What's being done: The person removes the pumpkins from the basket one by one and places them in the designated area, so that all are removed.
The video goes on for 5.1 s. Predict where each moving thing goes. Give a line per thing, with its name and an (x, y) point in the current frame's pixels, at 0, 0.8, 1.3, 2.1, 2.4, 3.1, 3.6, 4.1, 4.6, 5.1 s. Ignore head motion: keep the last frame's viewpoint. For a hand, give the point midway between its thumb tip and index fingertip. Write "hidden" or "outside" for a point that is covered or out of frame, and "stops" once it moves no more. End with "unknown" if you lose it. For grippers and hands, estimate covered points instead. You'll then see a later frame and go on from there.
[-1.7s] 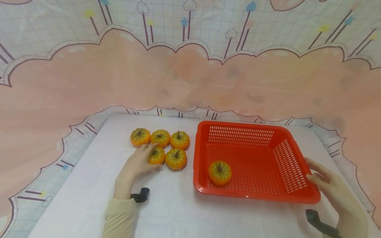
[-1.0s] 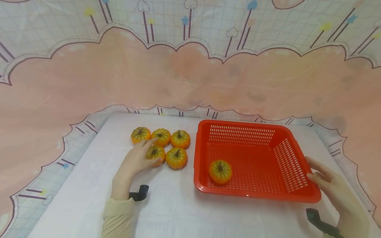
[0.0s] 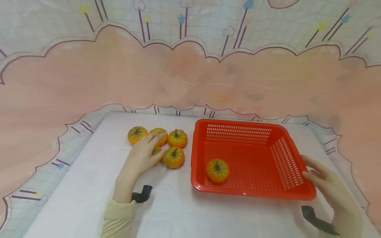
left hand: (163, 142) (184, 139) (200, 145) (217, 162) (218, 168) (219, 172) (218, 172) (218, 172) (220, 170) (221, 167)

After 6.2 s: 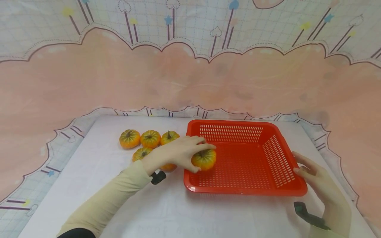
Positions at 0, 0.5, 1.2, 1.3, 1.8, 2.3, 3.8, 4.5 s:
small orange pumpkin: (204, 158) (192, 155) (163, 157) (160, 157) (144, 154) (133, 150) (118, 157) (121, 157)
left hand: (204, 159) (192, 155) (164, 157) (160, 156) (145, 153) (132, 150) (119, 153) (120, 153)

